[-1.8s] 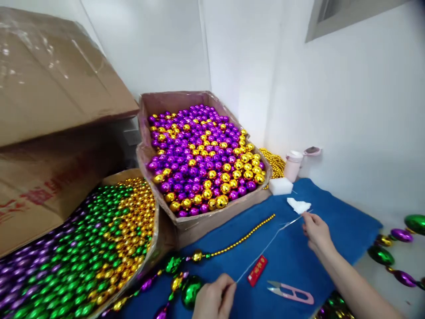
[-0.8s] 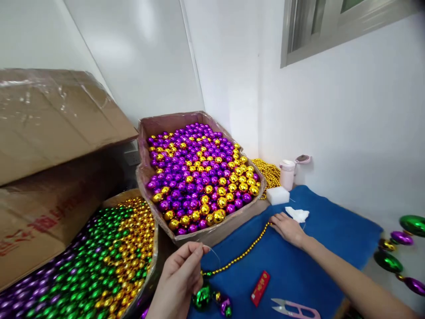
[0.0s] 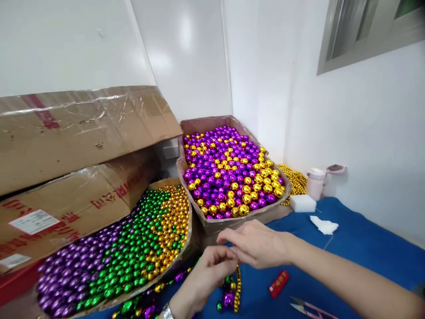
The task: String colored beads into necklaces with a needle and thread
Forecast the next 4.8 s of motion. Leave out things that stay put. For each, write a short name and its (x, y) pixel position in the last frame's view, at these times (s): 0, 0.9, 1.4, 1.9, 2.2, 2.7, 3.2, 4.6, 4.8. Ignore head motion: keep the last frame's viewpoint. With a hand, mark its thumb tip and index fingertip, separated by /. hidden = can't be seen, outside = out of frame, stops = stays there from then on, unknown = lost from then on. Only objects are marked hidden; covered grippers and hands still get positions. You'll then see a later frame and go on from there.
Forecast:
purple, green and gold bead necklace: (227, 291) (207, 296) outside (227, 303) (218, 296) (225, 295) (221, 296) (215, 304) (215, 302)
left hand: (242, 260)/(242, 271) (237, 236)/(239, 246) (248, 274)/(247, 289) (241, 262)/(240, 273) (231, 258)/(234, 264) (226, 271)/(242, 262) (228, 267)/(230, 260) (216, 274)/(226, 264) (216, 271)/(224, 262)
right hand: (233, 251)/(220, 242) (215, 169)/(222, 182) (186, 116)/(187, 135) (199, 263)/(198, 257) (241, 276)/(243, 286) (227, 264)/(222, 283) (237, 290)/(240, 298) (219, 281)/(218, 289) (223, 270)/(225, 282)

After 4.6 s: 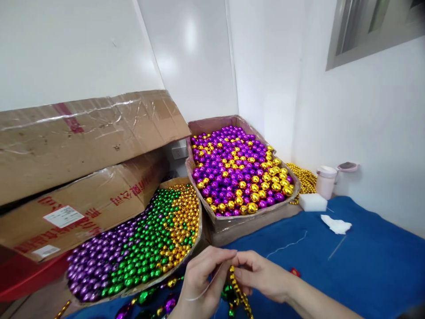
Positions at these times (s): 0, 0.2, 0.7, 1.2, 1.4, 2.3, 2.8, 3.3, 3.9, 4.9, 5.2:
purple, green and gold bead necklace: (229, 292) (229, 291) (224, 287) (225, 288) (227, 291) (224, 292) (230, 285) (227, 279) (234, 283) (232, 286) (226, 280)
left hand: (229, 265)/(238, 256) (229, 263)/(237, 255) (208, 261)/(211, 271) (212, 256)/(214, 267) (208, 253)/(209, 263) (206, 254)/(213, 276) (213, 239)/(218, 253) (216, 239)/(218, 257) (213, 256)/(219, 271) (218, 260)/(218, 282) (206, 232)/(212, 249)
right hand: (232, 272)/(231, 280) (236, 262)/(238, 273) (244, 265)/(248, 277) (234, 290)/(223, 272) (238, 300)/(234, 282) (250, 246)/(249, 255) (244, 245)/(243, 250) (260, 238)/(254, 242) (267, 246)/(268, 259) (260, 234)/(264, 246) (256, 221)/(255, 231)

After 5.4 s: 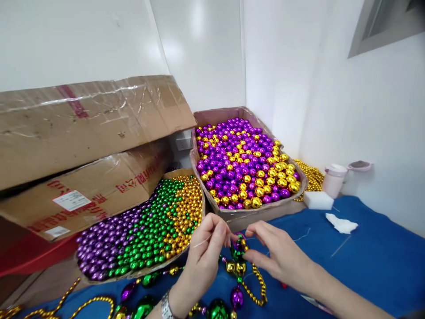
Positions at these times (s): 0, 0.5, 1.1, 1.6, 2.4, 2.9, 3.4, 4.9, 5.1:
purple, green and gold bead necklace: (231, 275) (234, 267) (230, 278) (187, 291) (182, 300) (187, 300) (185, 293) (197, 296) (197, 291)
left hand: (223, 224)/(227, 240) (226, 212)/(226, 228) (223, 236)/(225, 254) (232, 268)/(230, 278) (233, 275)/(233, 293) (214, 265)/(217, 275) (219, 271)/(216, 276) (196, 268)/(208, 279) (217, 266)/(225, 269)
right hand: (246, 247)/(247, 242) (253, 260)/(246, 254) (247, 255)/(241, 246) (237, 281)/(239, 267) (240, 264)/(236, 273) (236, 260)/(237, 273) (224, 266)/(226, 276) (255, 256)/(254, 267) (240, 260)/(236, 266)

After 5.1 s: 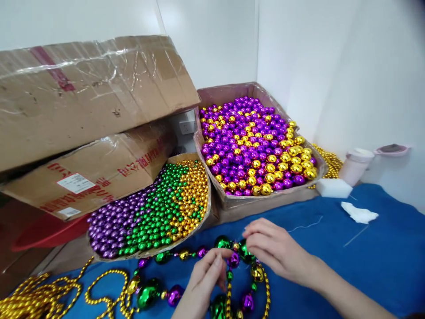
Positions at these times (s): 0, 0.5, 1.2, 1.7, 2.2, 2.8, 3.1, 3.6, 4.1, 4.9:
purple, green and gold bead necklace: (203, 279) (202, 277) (198, 278) (202, 279) (204, 282) (212, 273) (225, 257) (247, 243) (237, 254) (235, 254)
pink thread snips: (340, 293) (340, 293) (340, 293) (340, 293) (340, 293) (340, 293) (340, 293) (336, 285) (333, 279) (292, 270)
short white thread ends: hidden hidden hidden hidden hidden hidden hidden (280, 231) (272, 246) (272, 247)
left hand: (224, 255)/(233, 257) (218, 259)/(224, 273) (226, 268)/(230, 284) (206, 263)/(206, 281) (212, 273)/(212, 296) (246, 247)/(254, 257) (261, 248)/(268, 252) (284, 269)/(295, 264) (270, 270)/(280, 252) (270, 272)/(281, 249)
right hand: (250, 250)/(244, 255) (232, 268)/(220, 262) (223, 272)/(228, 286) (263, 240)/(260, 251) (258, 250)/(263, 264) (252, 265)/(250, 260) (267, 245)/(268, 260) (293, 211)/(290, 220) (339, 281)/(323, 276) (290, 267)/(283, 275)

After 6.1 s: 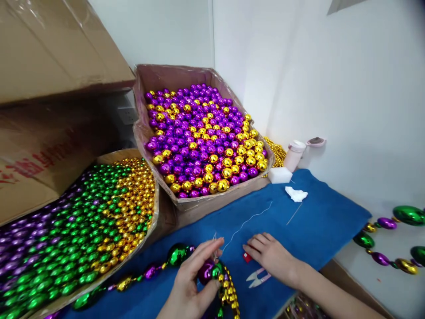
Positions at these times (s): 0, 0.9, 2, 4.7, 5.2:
purple, green and gold bead necklace: (183, 279) (172, 289) (171, 280) outside hidden
red lighter: (250, 255) (237, 267) (253, 258) (263, 258) (263, 258)
short white thread ends: (215, 241) (208, 235) (210, 230) hidden hidden
right hand: (254, 257)/(242, 248) (232, 270)/(242, 266) (253, 262)/(249, 255) unknown

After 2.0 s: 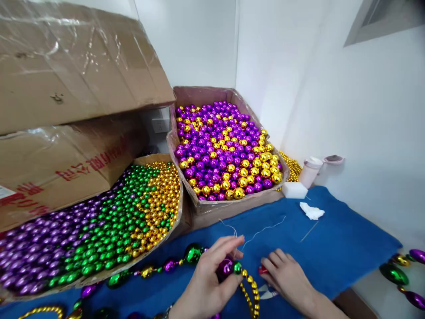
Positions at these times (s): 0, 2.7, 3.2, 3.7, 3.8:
purple, green and gold bead necklace: (183, 279) outside hidden hidden hidden
red lighter: (265, 268) (275, 270) stops
short white thread ends: (230, 228) hidden hidden outside outside

